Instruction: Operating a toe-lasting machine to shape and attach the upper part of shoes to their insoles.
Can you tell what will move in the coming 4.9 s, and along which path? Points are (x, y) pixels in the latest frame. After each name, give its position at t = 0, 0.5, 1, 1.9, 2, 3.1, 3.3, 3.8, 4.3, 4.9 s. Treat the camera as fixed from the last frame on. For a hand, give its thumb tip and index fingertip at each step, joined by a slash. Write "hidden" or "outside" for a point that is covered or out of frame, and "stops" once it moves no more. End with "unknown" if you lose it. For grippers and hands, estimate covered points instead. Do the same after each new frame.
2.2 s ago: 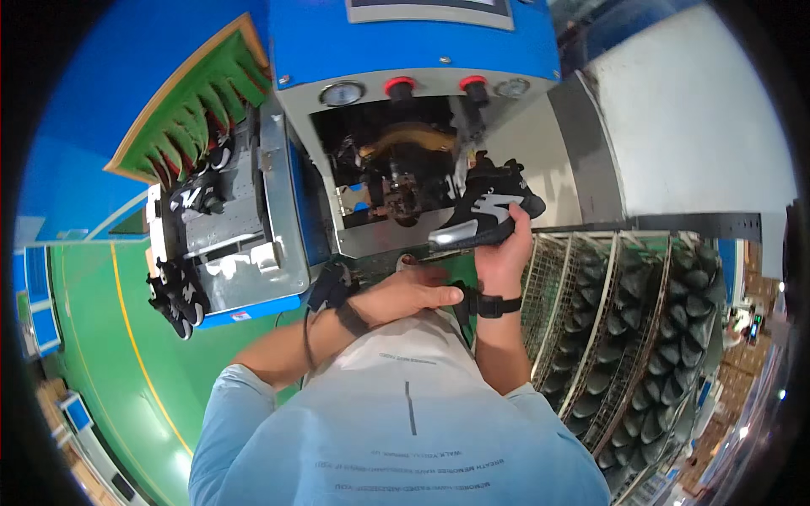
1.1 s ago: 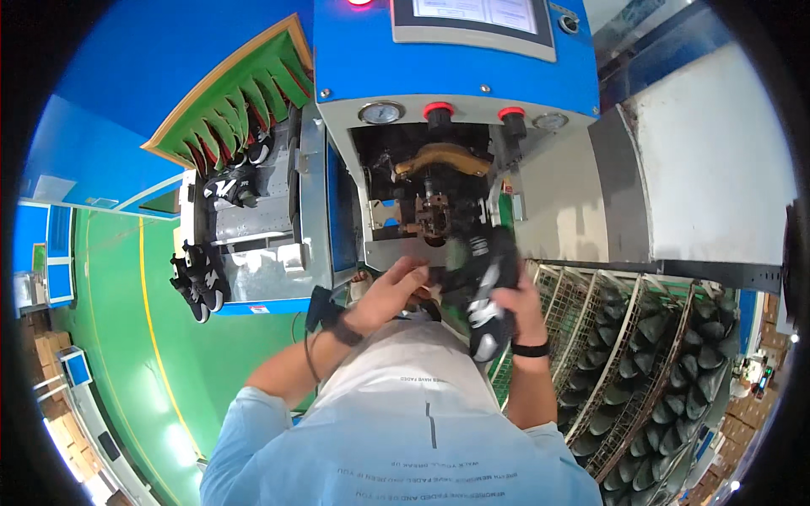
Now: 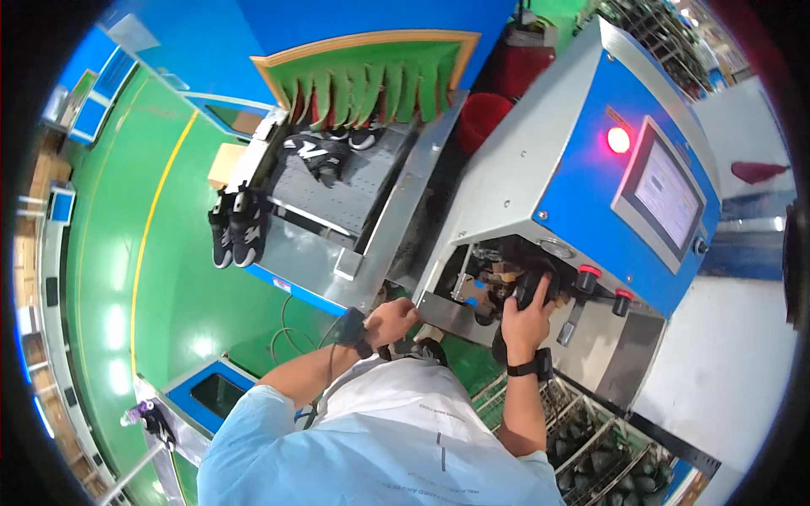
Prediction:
black and white sneaker: (523, 297) (538, 299) (542, 307) (394, 321) (395, 316) (313, 257) (270, 246) stops
black and white sneaker: (318, 156) (318, 156) (318, 156) (318, 156) (318, 156) (318, 156) (318, 156) (315, 154) (385, 295) (491, 384)
left hand: (417, 312)/(413, 312) (438, 335)/(434, 322) (548, 311)/(553, 285) (410, 322)/(406, 321) (408, 319)/(402, 317) (319, 296)/(307, 285) (286, 279)/(275, 278) (327, 183)/(316, 185) (349, 273)/(347, 291) (460, 381)/(454, 337)
right hand: (514, 299)/(550, 274) (512, 308)/(563, 301) (498, 317)/(526, 316) (493, 324)/(508, 312) (492, 338)/(507, 319) (505, 407)/(503, 410) (482, 369)/(479, 365) (441, 392)/(447, 387) (397, 334)/(459, 290) (486, 371)/(481, 336)

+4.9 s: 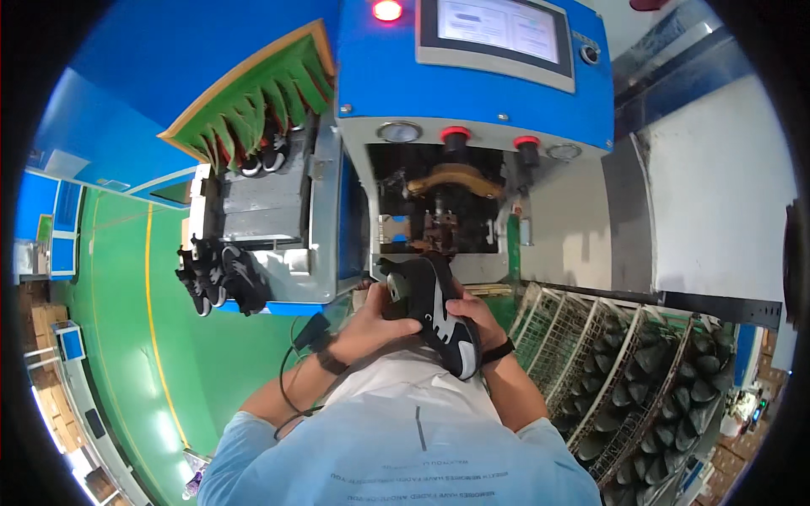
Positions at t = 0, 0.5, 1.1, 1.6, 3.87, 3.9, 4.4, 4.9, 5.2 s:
black and white sneaker: (243, 278) (243, 278) (243, 278) (243, 278) (243, 278) (238, 269) (260, 391) outside outside
black and white sneaker: (437, 310) (471, 315) (470, 243) (451, 227) (253, 271) (253, 268) (261, 395) outside outside
left hand: (416, 322)/(404, 284) (444, 319)/(437, 325) (420, 279)/(419, 286) (397, 267)/(399, 277) (278, 302)/(267, 300) (277, 291)/(268, 291) (285, 411)/(279, 412) outside (391, 403)/(387, 401)
right hand: (448, 305)/(433, 274) (473, 319)/(458, 303) (468, 246)/(487, 199) (459, 222)/(480, 184) (488, 358)/(478, 362) (490, 357)/(478, 359) (448, 282)/(447, 284) (466, 303)/(467, 302) (513, 352)/(515, 353)

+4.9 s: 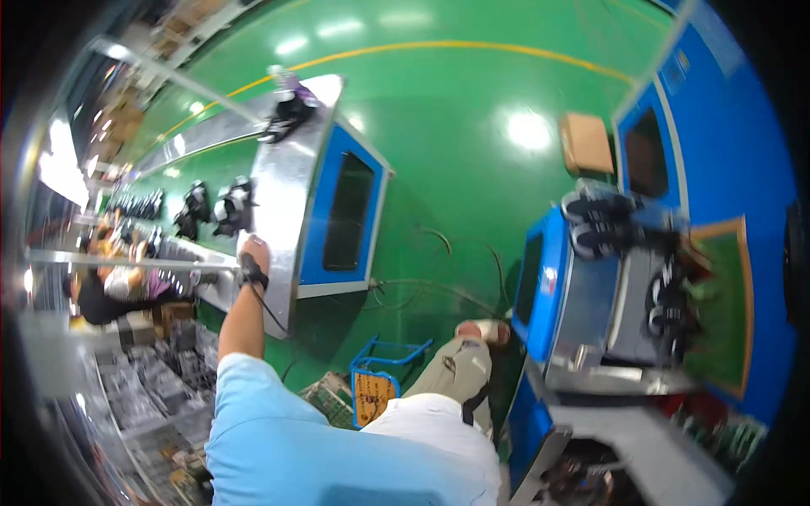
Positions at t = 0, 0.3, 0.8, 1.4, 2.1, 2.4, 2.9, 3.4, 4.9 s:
black and white sneaker: (667, 321) (667, 321) (667, 321) (667, 321) (667, 321) (685, 320) (675, 309) (535, 429) outside
left hand: (271, 241)/(268, 242) (410, 370)/(410, 360) (384, 388)/(384, 382) (456, 343)/(455, 337) (666, 310)/(667, 292) (671, 325)/(678, 304) (659, 313)/(672, 296) (518, 429)/(539, 421) (506, 420)/(502, 411)
right hand: (498, 466)/(496, 462) (448, 501)/(445, 500) outside (430, 454)/(427, 450) (474, 466)/(481, 464) (479, 414)/(478, 413) (493, 408)/(491, 407) (494, 450)/(526, 456) outside

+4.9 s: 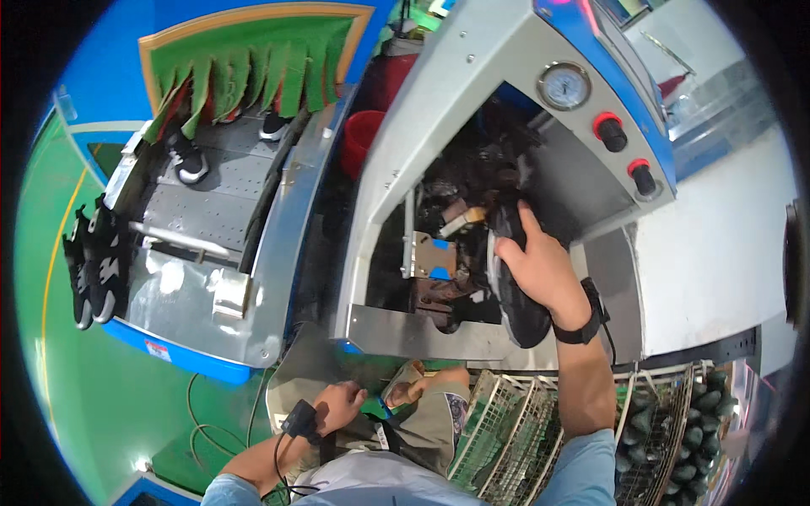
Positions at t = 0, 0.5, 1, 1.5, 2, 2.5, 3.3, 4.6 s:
black and white sneaker: (516, 272) (528, 283) (429, 430) (388, 424) (401, 430) (203, 293) (138, 265) (138, 265)
black and white sneaker: (186, 154) (186, 154) (186, 154) hidden hidden hidden (176, 150) (523, 375)
green shoe last: hidden hidden (510, 302) (543, 410) hidden hidden hidden hidden
left hand: (364, 394)/(355, 397) (423, 390)/(415, 387) (426, 419)/(429, 411) (381, 408)/(379, 399) (410, 415)/(406, 398) (180, 327)/(175, 281) (205, 157)/(172, 159) (443, 441)/(439, 446)
right hand: (501, 244)/(524, 205) (511, 273)/(561, 216) (521, 399)/(514, 363) (522, 450)/(553, 418) outside outside (440, 409)/(433, 405) (531, 389)/(549, 330)

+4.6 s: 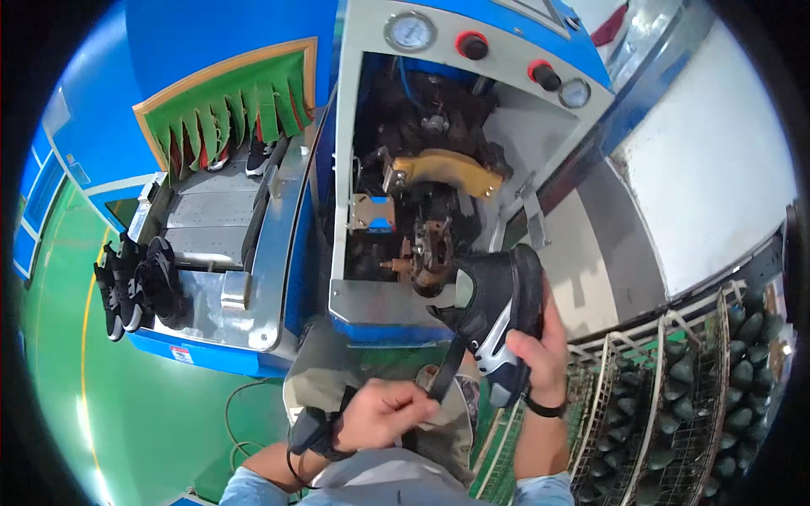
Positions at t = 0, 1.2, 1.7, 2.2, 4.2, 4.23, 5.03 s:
black and white sneaker: (496, 316) (482, 216) (432, 401) (422, 419) hidden hidden hidden
black and white sneaker: (258, 156) (258, 156) hidden hidden hidden hidden (245, 176)
green shoe last: hidden hidden (454, 245) (553, 361) hidden hidden hidden
left hand: (426, 401)/(425, 409) (427, 317)/(432, 326) (413, 367)/(423, 372) (388, 402)/(385, 396) unknown
right hand: (510, 332)/(523, 269) (470, 215)/(489, 159) (471, 392)/(505, 313) (556, 387)/(558, 340) (377, 361)/(372, 357) (379, 360)/(373, 354) (394, 413)/(400, 412)

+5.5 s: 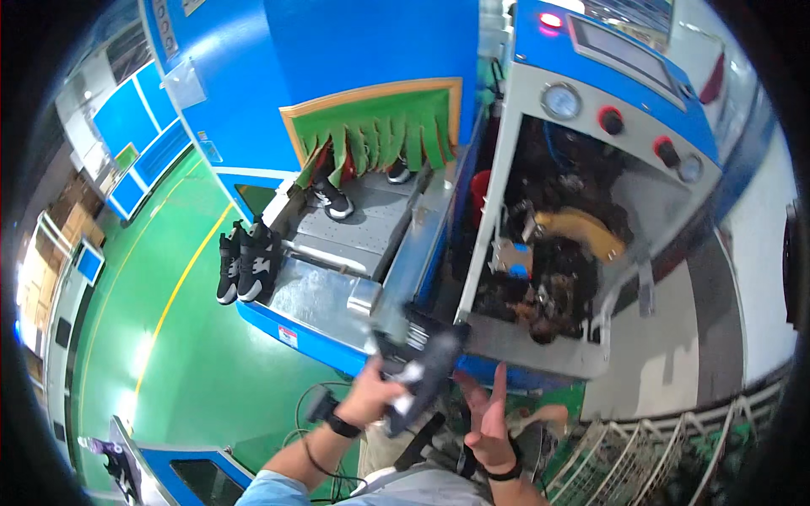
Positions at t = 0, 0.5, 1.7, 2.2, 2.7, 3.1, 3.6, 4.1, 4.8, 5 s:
black and white sneaker: (418, 364) (493, 426) (589, 279) (582, 354) (474, 433) (468, 433) (494, 410) (507, 445) (488, 437) (384, 337)
green shoe last: hidden hidden hidden (579, 271) (578, 289) (626, 505) hidden hidden hidden hidden
left hand: (405, 378)/(403, 354) (464, 414)/(457, 420) (470, 405)/(465, 409) (503, 387)/(527, 387) (479, 432)/(480, 420) (478, 420)/(479, 407) (509, 397)/(496, 388) (510, 446)/(515, 423) (487, 432)/(495, 417) (335, 304)/(351, 301)
right hand: (467, 425)/(494, 365) (495, 432)/(528, 391) (578, 254)/(599, 215) (555, 389)/(583, 355) (557, 297)/(568, 270) outside unknown

